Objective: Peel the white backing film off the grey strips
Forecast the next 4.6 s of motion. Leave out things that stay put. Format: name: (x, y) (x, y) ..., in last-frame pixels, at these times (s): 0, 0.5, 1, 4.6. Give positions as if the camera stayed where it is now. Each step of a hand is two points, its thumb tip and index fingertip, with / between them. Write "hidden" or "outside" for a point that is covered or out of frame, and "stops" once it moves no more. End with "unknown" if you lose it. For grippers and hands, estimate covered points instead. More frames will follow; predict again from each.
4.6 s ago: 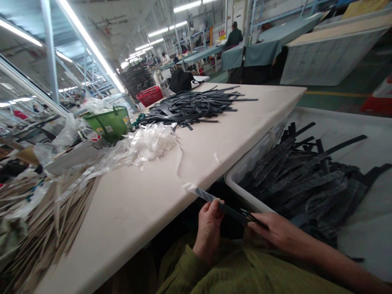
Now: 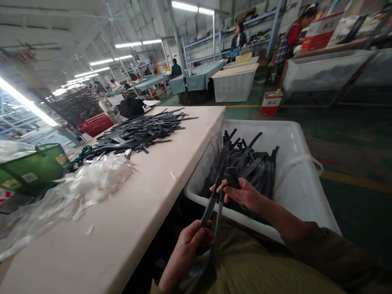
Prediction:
grey fabric strip: (199, 268) (217, 217) (255, 240) hidden
left hand: (206, 226)/(212, 225) (219, 221)/(223, 221) (223, 224)/(222, 211) (71, 196)/(75, 195)
right hand: (223, 189)/(218, 194) (222, 197)/(215, 200) (285, 154)/(275, 159) unknown

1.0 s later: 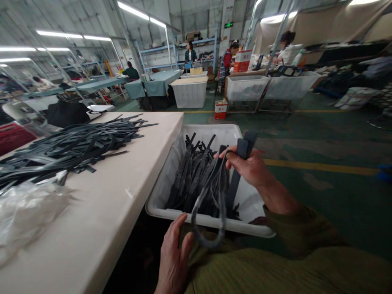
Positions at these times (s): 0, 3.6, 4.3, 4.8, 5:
grey fabric strip: (240, 157) hidden (55, 256) (43, 226) (45, 216)
white backing film strip: hidden hidden outside (33, 271) (39, 257)
left hand: (186, 233)/(185, 218) outside outside outside/(25, 276) (61, 272)/(70, 262)

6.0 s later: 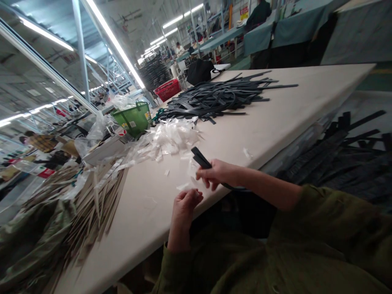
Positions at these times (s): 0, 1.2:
grey fabric strip: (206, 165) (236, 210)
left hand: (195, 188)/(196, 192) (209, 194)/(211, 199)
right hand: (191, 175)/(198, 178) (239, 216)/(242, 226)

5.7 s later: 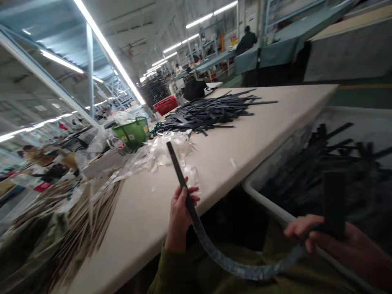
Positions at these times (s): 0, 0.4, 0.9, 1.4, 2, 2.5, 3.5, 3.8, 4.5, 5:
grey fabric strip: (233, 268) (271, 259) (290, 242) (346, 236) outside hidden hidden hidden hidden hidden
grey fabric strip: (334, 208) (344, 177) (361, 184) outside outside (310, 203) (245, 216) (248, 201) (229, 191) (226, 186)
white backing film strip: (192, 176) (192, 176) (192, 176) (192, 176) (192, 176) (192, 176) (192, 176) (193, 174) (206, 182) (207, 188)
left hand: (186, 186)/(187, 179) (262, 236)/(266, 231) (285, 243)/(280, 221) (318, 254)/(314, 254) (258, 227)/(251, 214) (248, 229)/(243, 218) (217, 202)/(217, 196) (205, 201)/(207, 196) (212, 217)/(212, 216) (225, 222)/(221, 211)
right hand: (305, 229)/(309, 243) (316, 196)/(297, 199) (323, 201)/(303, 204) outside outside (305, 202)/(302, 200) (245, 222)/(244, 234) (247, 209)/(246, 218) (216, 196)/(211, 197) (215, 201)/(219, 202)

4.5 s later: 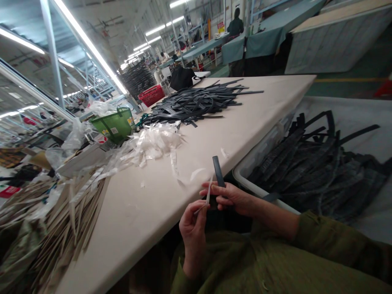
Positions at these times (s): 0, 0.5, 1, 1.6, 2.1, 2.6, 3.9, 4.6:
grey fabric strip: (220, 180) (217, 175) (225, 177) (231, 210) (231, 211) (229, 207) (242, 214) (233, 210)
white backing film strip: (197, 173) (199, 179) (192, 182) (187, 178) (189, 182) (188, 185) (179, 175) (173, 177)
left hand: (205, 207)/(204, 206) (217, 210)/(212, 200) (214, 198)/(215, 203) (205, 188)/(208, 190) (217, 200)/(219, 202) (225, 204)/(228, 205) (261, 221)/(263, 223) (241, 210)/(242, 207)
right hand: (208, 186)/(203, 188) (208, 191)/(211, 191) (219, 187)/(221, 200) (229, 218)/(241, 239) (225, 220)/(243, 246) (240, 212)/(245, 221) (274, 223)/(256, 203) (267, 219)/(252, 203)

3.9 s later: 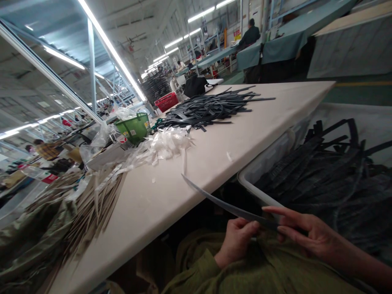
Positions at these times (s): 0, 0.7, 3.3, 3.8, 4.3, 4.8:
grey fabric strip: (242, 214) (233, 210) (238, 213) (231, 206) (223, 202) (224, 210)
white backing film strip: (186, 173) (180, 175) (198, 187) (200, 187) (211, 195) (210, 203)
left hand: (258, 221)/(262, 225) (240, 209)/(243, 209) (246, 213)/(249, 216) (241, 208)/(244, 212) (230, 203)/(233, 209) (234, 213)/(241, 214)
right hand: (272, 225)/(256, 206) (265, 220)/(253, 206) unknown

